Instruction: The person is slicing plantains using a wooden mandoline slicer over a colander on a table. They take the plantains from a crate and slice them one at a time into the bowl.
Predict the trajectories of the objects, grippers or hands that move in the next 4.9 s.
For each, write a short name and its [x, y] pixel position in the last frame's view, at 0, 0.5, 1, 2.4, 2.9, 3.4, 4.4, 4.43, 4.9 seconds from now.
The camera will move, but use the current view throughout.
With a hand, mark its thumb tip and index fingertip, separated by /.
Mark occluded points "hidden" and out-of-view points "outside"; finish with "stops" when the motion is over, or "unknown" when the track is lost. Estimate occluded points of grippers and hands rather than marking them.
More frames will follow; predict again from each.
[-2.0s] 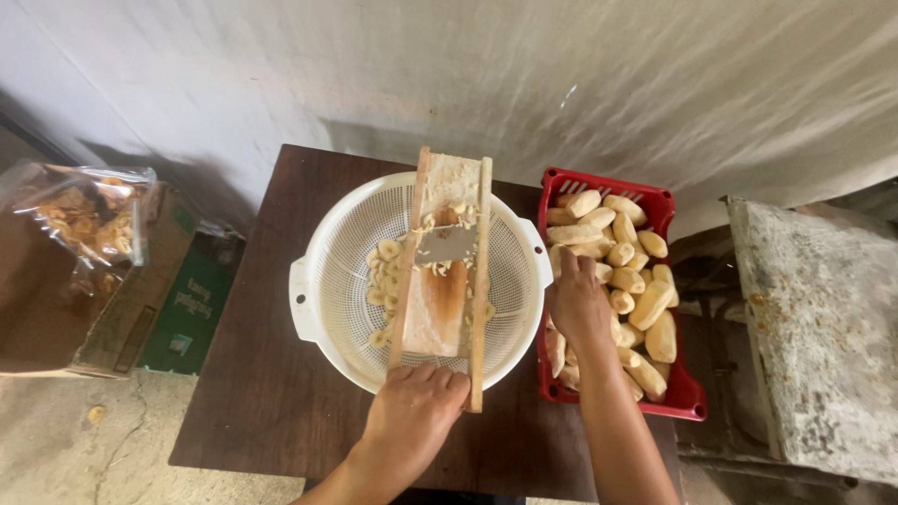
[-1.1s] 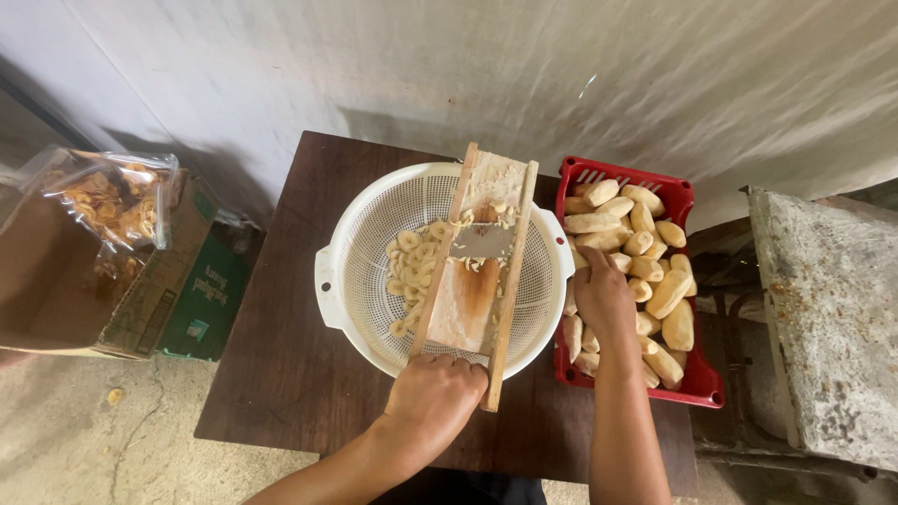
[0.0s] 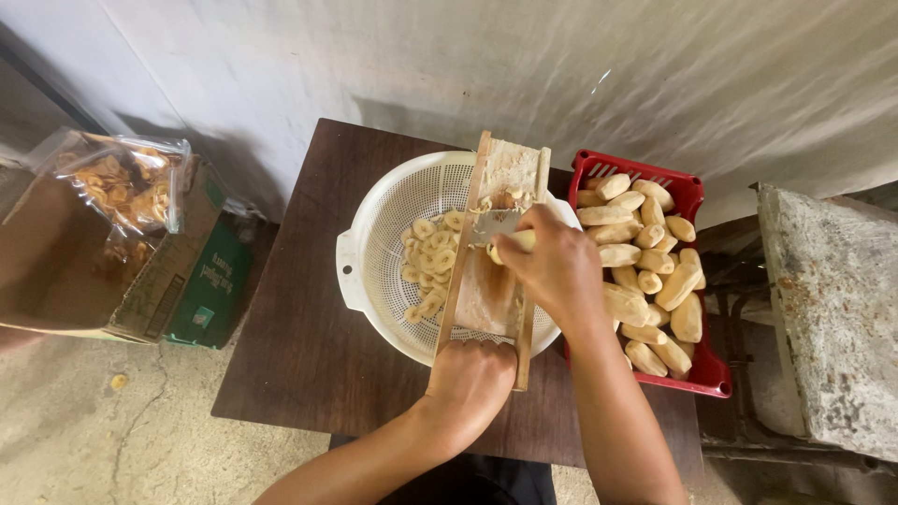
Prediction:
peeled plantain: [515, 244] [529, 232] [502, 229] [509, 240] [539, 223] [504, 234] [552, 210] [547, 210] [544, 242]
right hand: [497, 237]/[524, 232] [504, 224]/[537, 224] [489, 233]/[503, 215] [495, 244]/[508, 227] [522, 225]/[540, 215] [493, 239]/[507, 218] [533, 211]/[555, 192] [528, 213]/[548, 195] [534, 250]/[548, 227]

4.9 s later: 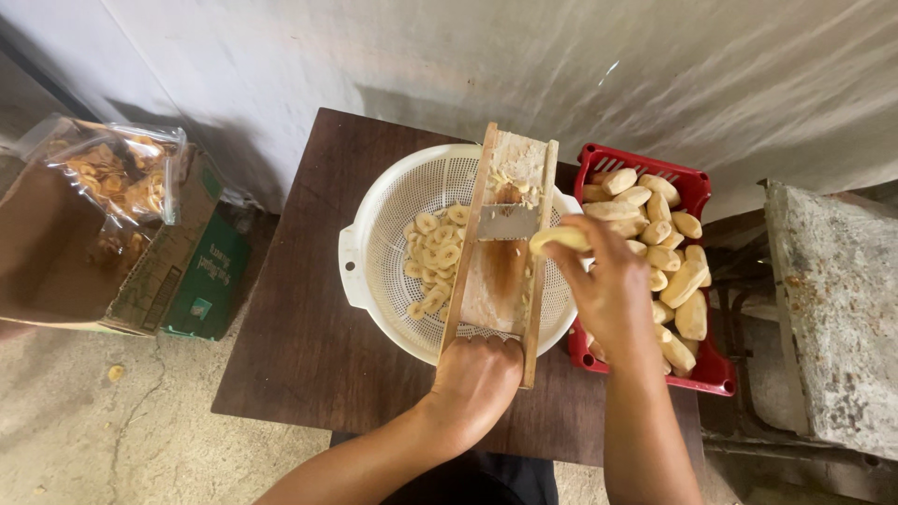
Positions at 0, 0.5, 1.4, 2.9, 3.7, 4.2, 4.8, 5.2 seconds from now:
peeled plantain: [558, 238] [557, 217] [535, 192] [507, 251] hidden hidden [507, 224] [507, 242]
right hand: [548, 246]/[563, 223] [550, 224]/[566, 195] [532, 191]/[540, 168] [504, 197]/[496, 206] [498, 156]/[495, 167] [497, 202]/[491, 238] [506, 191]/[490, 180] [507, 184]/[493, 204]

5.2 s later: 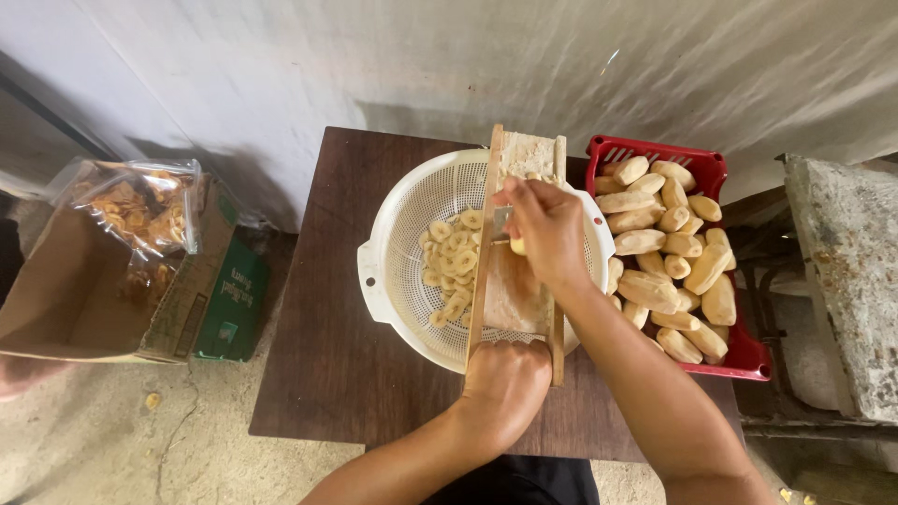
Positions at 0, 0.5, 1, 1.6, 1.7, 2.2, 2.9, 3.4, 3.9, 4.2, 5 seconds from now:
peeled plantain: [519, 243] hidden hidden hidden hidden hidden hidden hidden [525, 251] [519, 254] [534, 216]
right hand: [513, 185]/[501, 206] [496, 151]/[495, 176] [497, 207]/[494, 226] [500, 203]/[494, 228] [497, 187]/[498, 208] [497, 209]/[489, 236] [508, 196]/[498, 217] [483, 156]/[485, 168] [524, 209]/[514, 207] [507, 197]/[505, 200] [517, 232]/[516, 198]

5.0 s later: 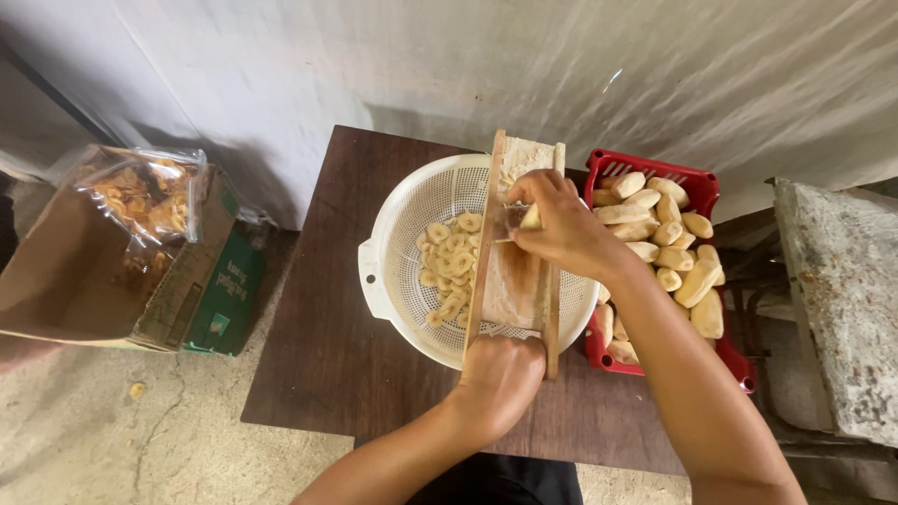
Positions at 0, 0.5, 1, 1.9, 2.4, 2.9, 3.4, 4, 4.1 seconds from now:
peeled plantain: [532, 219] [535, 243] [522, 212] [502, 203] [517, 246] [514, 195] [513, 234] [519, 243] [524, 245]
right hand: [515, 233]/[515, 200] [534, 258]/[526, 214] [518, 220]/[516, 193] [505, 211]/[500, 184] [517, 256]/[515, 219] [512, 206]/[516, 173] [515, 241]/[514, 204] [519, 254]/[523, 217] [525, 255]/[529, 217]

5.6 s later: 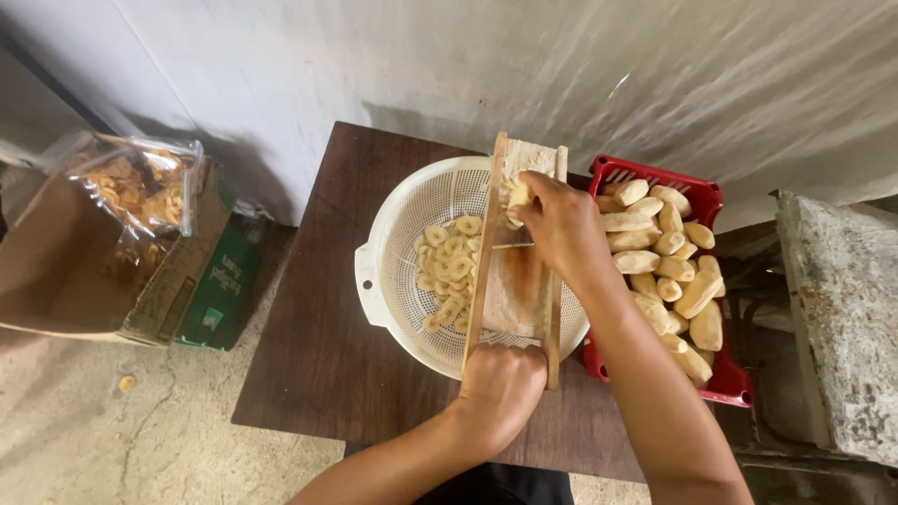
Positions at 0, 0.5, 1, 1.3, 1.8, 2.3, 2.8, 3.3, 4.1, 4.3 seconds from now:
peeled plantain: [519, 198] [537, 245] [550, 233] [528, 261] [529, 212] [520, 219] [521, 262] [511, 190] [533, 243] [564, 226]
right hand: [513, 210]/[522, 171] [539, 256]/[541, 219] [557, 244]/[562, 209] [532, 274]/[534, 237] [530, 217]/[535, 182] [519, 228]/[522, 198] [519, 275]/[525, 240] [507, 202]/[515, 175] [534, 258]/[542, 223] [556, 241]/[566, 208]

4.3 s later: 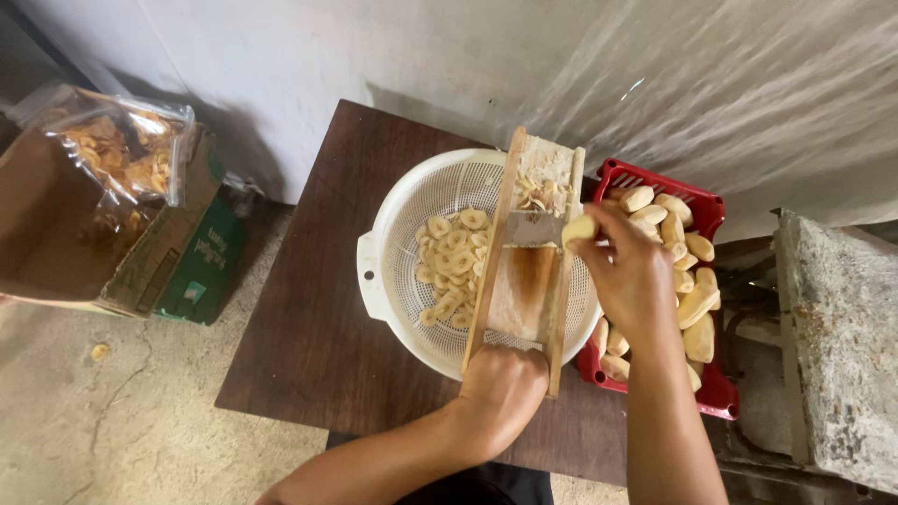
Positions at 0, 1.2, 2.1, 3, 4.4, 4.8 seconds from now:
peeled plantain: [577, 231] [551, 241] [546, 221] [544, 202] [526, 231] [520, 226]
right hand: [568, 246]/[579, 213] [546, 251]/[562, 216] [537, 230]/[546, 197] [542, 213]/[553, 180] [524, 241]/[534, 203] [511, 240]/[524, 209]

